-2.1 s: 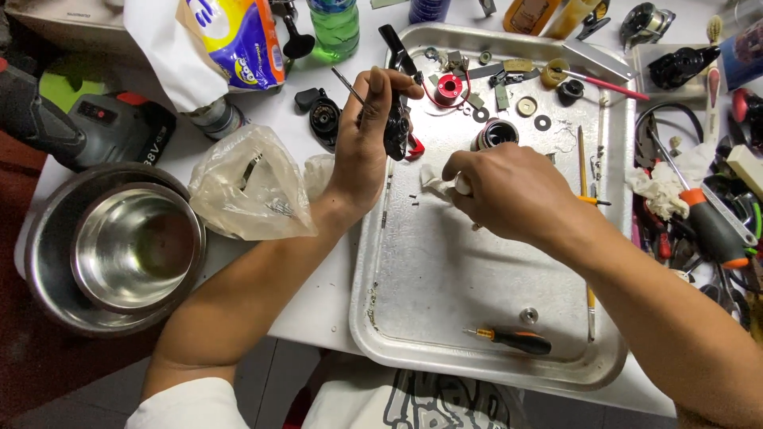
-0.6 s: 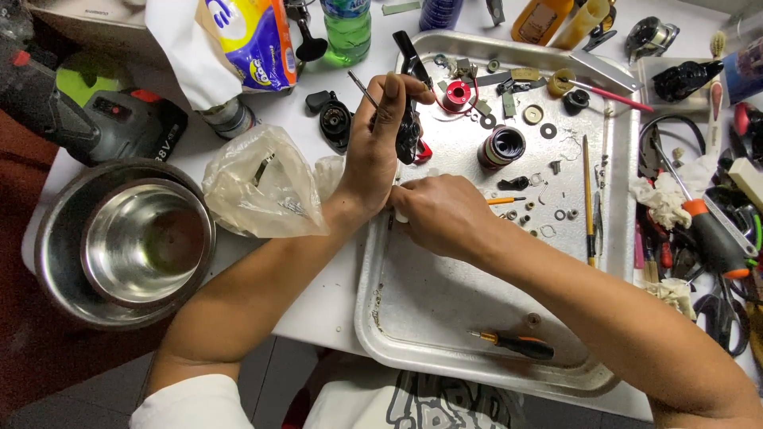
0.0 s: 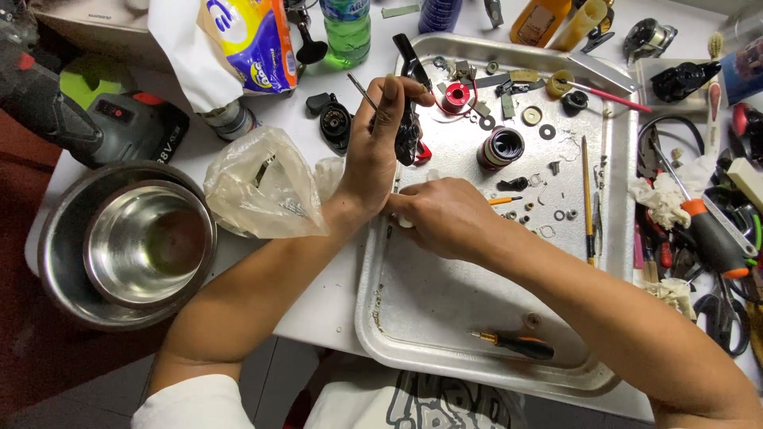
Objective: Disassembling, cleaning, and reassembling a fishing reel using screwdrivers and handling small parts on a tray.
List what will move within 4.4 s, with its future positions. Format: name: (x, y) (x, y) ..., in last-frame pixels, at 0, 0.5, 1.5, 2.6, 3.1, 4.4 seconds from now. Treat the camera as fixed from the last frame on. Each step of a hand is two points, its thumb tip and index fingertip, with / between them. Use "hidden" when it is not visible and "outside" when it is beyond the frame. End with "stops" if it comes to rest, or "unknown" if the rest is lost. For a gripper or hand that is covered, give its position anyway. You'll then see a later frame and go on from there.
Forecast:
black fishing reel body with shaft and gear: (407, 133) (415, 150) (475, 212) (462, 200) (460, 201) (452, 212)
black reel side cover with foot: (411, 64) (446, 82) (522, 194) (502, 186) (500, 185) (490, 197)
crumpled white tissue: (404, 217) (456, 194) hidden hidden hidden hidden
yellow-handled screwdriver: (495, 201) (588, 225) (569, 241) (676, 234) (670, 235) (663, 247)
left hand: (393, 88)/(422, 95) (396, 93)/(439, 106) (482, 199)/(495, 192) (471, 157)/(485, 173) (467, 156)/(482, 175) (458, 171)/(472, 184)
right hand: (408, 223)/(404, 217) (462, 222)/(456, 207) (542, 250)/(548, 219) (643, 209)/(662, 180) (642, 204)/(681, 176) (525, 257)/(527, 215)

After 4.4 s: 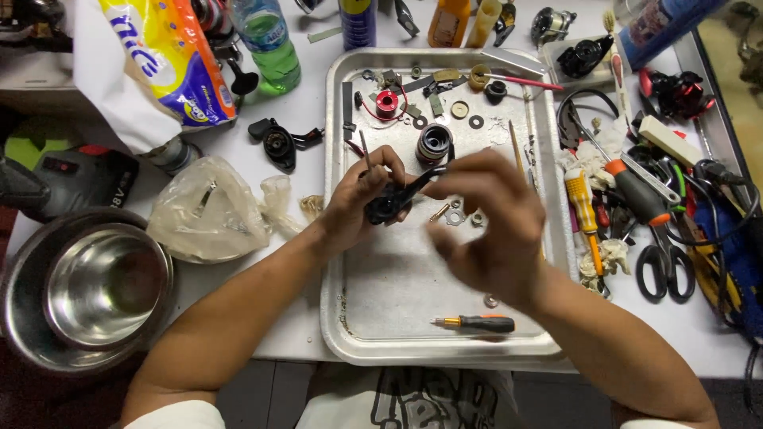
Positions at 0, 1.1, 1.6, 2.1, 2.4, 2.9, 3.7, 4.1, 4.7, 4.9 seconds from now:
black fishing reel body with shaft and gear: (385, 206) (406, 216) (408, 217) (412, 217) (413, 214) (400, 203) (395, 195) (386, 195) (387, 202) (388, 205)
black reel side cover with foot: (416, 187) (432, 204) (436, 205) (435, 207) (438, 203) (457, 176) (449, 127) (448, 166) (450, 212) (450, 213)
left hand: (379, 168)/(401, 179) (418, 169)/(421, 196) (411, 164)/(423, 197) (400, 164)/(430, 191) (401, 161)/(432, 187) (387, 149)/(419, 184) (380, 143)/(410, 176) (377, 147)/(397, 173) (378, 153)/(400, 182) (379, 156)/(402, 184)
right hand: (422, 229)/(425, 194) (463, 152)/(452, 178) (466, 155)/(451, 181) (470, 151)/(454, 180) (477, 147)/(459, 176) (520, 123)/(490, 150) (530, 133)/(498, 157) (472, 226)/(470, 221) (495, 258)/(487, 260) (490, 256)/(486, 257)

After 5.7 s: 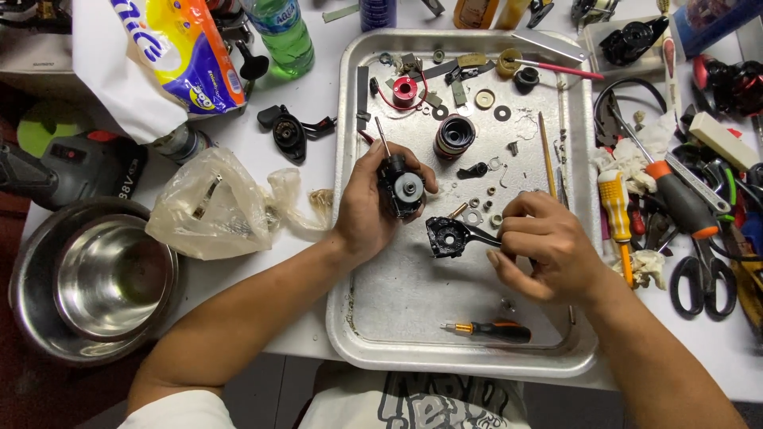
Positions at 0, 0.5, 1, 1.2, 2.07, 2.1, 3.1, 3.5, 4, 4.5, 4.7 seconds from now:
black fishing reel body with shaft and gear: (404, 189) (417, 193) (445, 206) (462, 220) (469, 230) (469, 230) (469, 230) (469, 222) (446, 231) (453, 241) (450, 227)
black reel side cover with foot: (459, 237) (453, 253) (465, 262) (473, 263) stops
left hand: (377, 141)/(414, 161) (388, 157)/(420, 162) (420, 176)/(452, 176) (448, 202)/(472, 188) (468, 227)/(487, 200) (469, 226)/(487, 200) (467, 219)/(485, 198) (464, 218)/(484, 188) (450, 187)/(484, 200) (468, 267)/(473, 231) (464, 247)/(479, 208)
right hand: (495, 253)/(517, 265) (475, 257)/(500, 269) (480, 253)/(507, 265) (488, 236)/(494, 218) (476, 242)/(490, 215) (476, 242)/(491, 215) (473, 241)/(489, 214) (476, 234)/(490, 211) (482, 229)/(493, 211) (497, 223)/(493, 203) (503, 218)/(500, 209)

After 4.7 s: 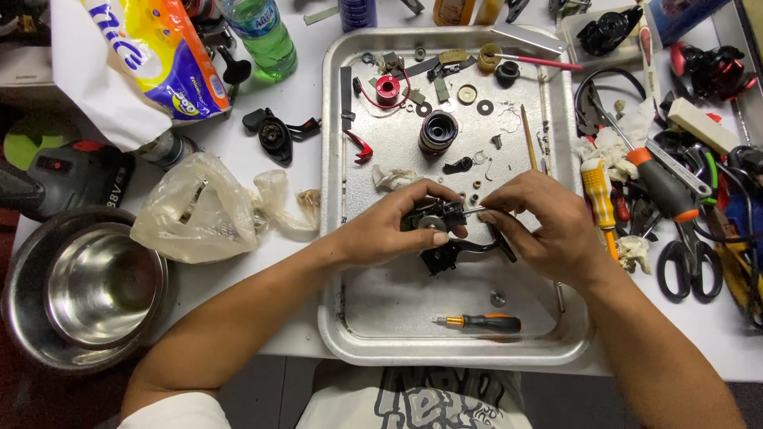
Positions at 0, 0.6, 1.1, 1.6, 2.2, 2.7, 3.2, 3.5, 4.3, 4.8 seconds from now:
black fishing reel body with shaft and gear: (435, 222) (444, 212) (447, 219) (452, 216) stops
left hand: (449, 241)/(463, 202) (435, 202)/(467, 171) (439, 199)/(451, 181) (439, 201)/(448, 181) (444, 205)/(448, 180) (442, 206)/(447, 182) (442, 207)/(444, 179) (440, 206)/(442, 183) (443, 213)/(444, 184) (446, 211)/(448, 185)
right hand: (487, 211)/(483, 202) (471, 218)/(484, 199) (447, 237)/(467, 206) (456, 230)/(466, 206) (462, 228)/(469, 204) stops

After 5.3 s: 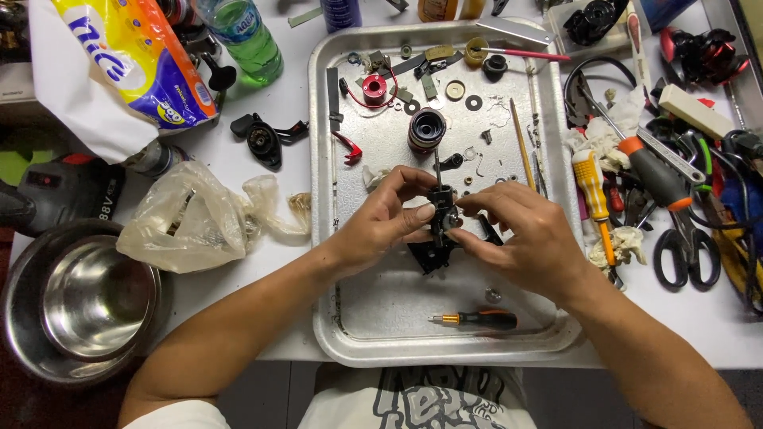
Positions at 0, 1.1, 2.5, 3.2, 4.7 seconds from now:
left hand: (432, 206)/(437, 180) (432, 202)/(438, 180) (432, 208)/(441, 182) (432, 227)/(441, 187) (427, 230)/(446, 177)

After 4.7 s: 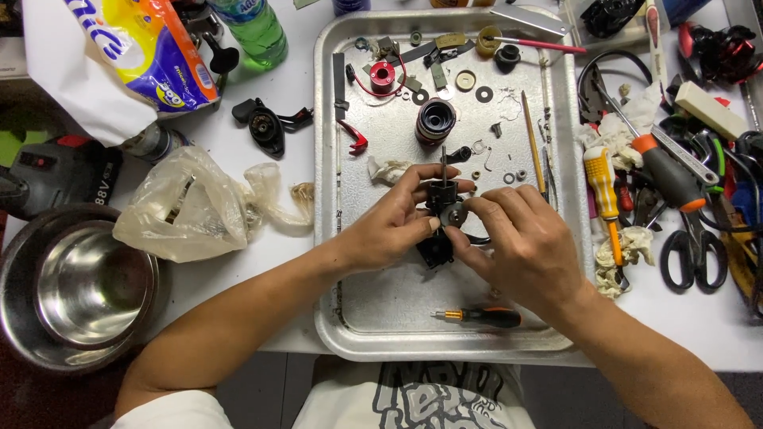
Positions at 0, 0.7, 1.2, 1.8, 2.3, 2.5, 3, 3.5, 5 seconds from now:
left hand: (434, 224)/(456, 170) (434, 224)/(458, 171) (433, 222)/(453, 170) (433, 222)/(450, 155) (433, 224)/(446, 148) (432, 223)/(442, 147) (431, 222)/(440, 145) stops

